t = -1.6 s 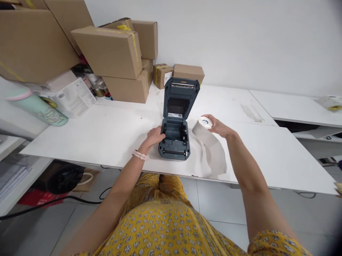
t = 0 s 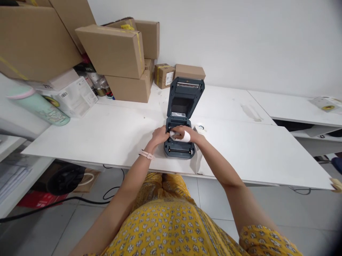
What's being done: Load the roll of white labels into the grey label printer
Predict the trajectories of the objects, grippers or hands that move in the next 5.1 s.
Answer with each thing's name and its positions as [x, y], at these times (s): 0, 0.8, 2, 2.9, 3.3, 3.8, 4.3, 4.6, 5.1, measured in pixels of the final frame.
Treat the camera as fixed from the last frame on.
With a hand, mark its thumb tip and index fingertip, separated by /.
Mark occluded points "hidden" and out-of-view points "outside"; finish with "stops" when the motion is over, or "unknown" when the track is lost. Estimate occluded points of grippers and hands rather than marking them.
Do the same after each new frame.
left hand: [167, 134]/[167, 130] [169, 134]/[168, 130] [173, 133]/[168, 128] [180, 156]/[159, 139] [181, 157]/[158, 140] [173, 142]/[158, 136] [173, 146]/[160, 137] [180, 159]/[180, 168] [184, 161]/[180, 171]
right hand: [175, 137]/[171, 133] [177, 157]/[172, 146] [178, 158]/[175, 149] [209, 72]/[199, 75] [197, 132]/[191, 126] [188, 146]/[197, 136] [188, 149]/[200, 136] [192, 148]/[188, 137] [187, 147]/[183, 139]

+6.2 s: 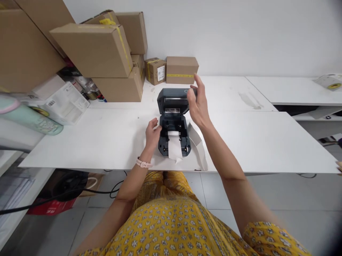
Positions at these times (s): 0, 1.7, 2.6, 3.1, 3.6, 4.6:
large roll of white labels: [196, 125] [196, 125] [195, 124] [184, 127] [173, 129] [173, 128]
small roll of white paper: [173, 134] [224, 140] [210, 137] stops
left hand: [160, 126]/[158, 118] [162, 133]/[157, 119] stops
right hand: [189, 93]/[193, 71] [224, 146]/[218, 136] [195, 130]/[192, 118] unknown

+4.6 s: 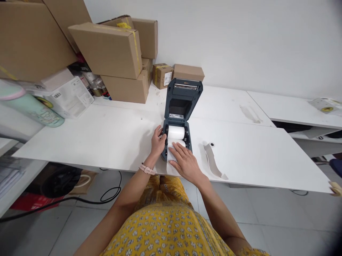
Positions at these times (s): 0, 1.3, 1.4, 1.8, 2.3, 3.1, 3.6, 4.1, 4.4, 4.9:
left hand: [165, 134]/[161, 125] [173, 157]/[161, 140] [172, 159]/[159, 140] [170, 144]/[160, 135] [169, 146]/[164, 137] [179, 173]/[172, 178] [156, 155]/[157, 153] [165, 150]/[162, 139] [161, 147]/[161, 141] [162, 126]/[160, 121]
right hand: [170, 161]/[169, 149] [201, 118]/[193, 113] [193, 140]/[187, 132] [186, 149]/[195, 137] [186, 150]/[195, 138] [186, 150]/[195, 137] [176, 149]/[176, 146] [190, 153]/[189, 141] [192, 152]/[191, 139] [201, 102]/[205, 85]

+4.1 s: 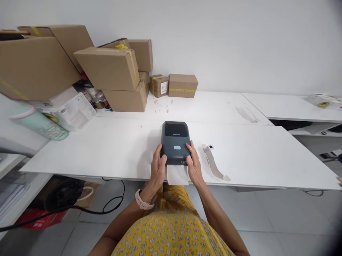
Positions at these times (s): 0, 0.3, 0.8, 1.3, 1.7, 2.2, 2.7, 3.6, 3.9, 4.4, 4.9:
large roll of white labels: [175, 140] [175, 140] [175, 140] [175, 140] [174, 139] [204, 135] [197, 139] stops
small roll of white paper: [210, 148] [210, 148] [210, 148] [210, 148] [210, 148] [210, 148] [210, 148] [173, 138] [175, 142] stops
left hand: [164, 155]/[161, 145] [160, 153]/[160, 147] [160, 133]/[158, 128] [165, 143]/[162, 137] [164, 143]/[164, 140] [164, 143]/[164, 140] [164, 142]/[164, 140] [163, 143]/[164, 140] [163, 143]/[164, 140] [165, 143]/[165, 139] [169, 143]/[167, 137]
right hand: [188, 157]/[186, 145] [190, 156]/[188, 143] [192, 108]/[195, 93] [178, 116]/[177, 107] [172, 146]/[165, 127] [204, 139]/[200, 119] [210, 142]/[206, 130] [172, 141]/[167, 135] [173, 145]/[168, 139] [175, 163]/[169, 156] [176, 164]/[170, 157]

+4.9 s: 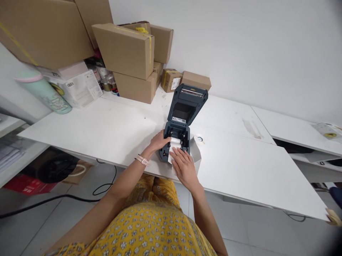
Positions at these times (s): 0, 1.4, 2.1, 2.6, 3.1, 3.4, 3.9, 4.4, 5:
left hand: [170, 138]/[169, 132] [172, 148]/[165, 137] [174, 152]/[163, 136] [175, 173]/[182, 167] [171, 172]/[174, 163] [168, 145]/[165, 138] [165, 151]/[160, 143] [183, 166]/[180, 173] [158, 151]/[158, 156]
right hand: [174, 161]/[168, 153] [168, 170]/[165, 158] [211, 124]/[211, 112] [208, 103]/[197, 102] [185, 151]/[194, 143] [185, 150]/[192, 145] [185, 151]/[192, 144] [186, 152]/[191, 145] [175, 151]/[175, 147]

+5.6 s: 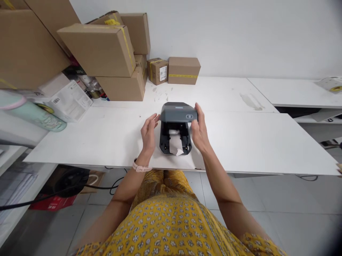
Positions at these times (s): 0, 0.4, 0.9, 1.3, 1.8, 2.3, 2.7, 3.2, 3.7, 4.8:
large roll of white labels: [197, 127] [197, 127] [197, 127] [197, 127] [197, 127] [197, 127] [197, 127] [208, 118] [174, 125] [174, 127]
small roll of white paper: [174, 132] [174, 132] [174, 132] [174, 132] [246, 134] [207, 134] hidden hidden hidden [204, 134]
left hand: [154, 121]/[157, 115] [167, 130]/[162, 121] [167, 130]/[161, 121] [162, 130]/[161, 118] [162, 130]/[162, 120] [163, 129]/[163, 121] [162, 130]/[163, 119] [162, 130]/[162, 119] stops
right hand: [192, 121]/[195, 103] [189, 84]/[193, 69] [175, 131]/[170, 132] [177, 133]/[167, 130] [238, 141]/[236, 130] [207, 139]/[205, 132] [205, 132]/[203, 119] [204, 120]/[203, 110] [170, 133]/[167, 121] [166, 159]/[166, 143]

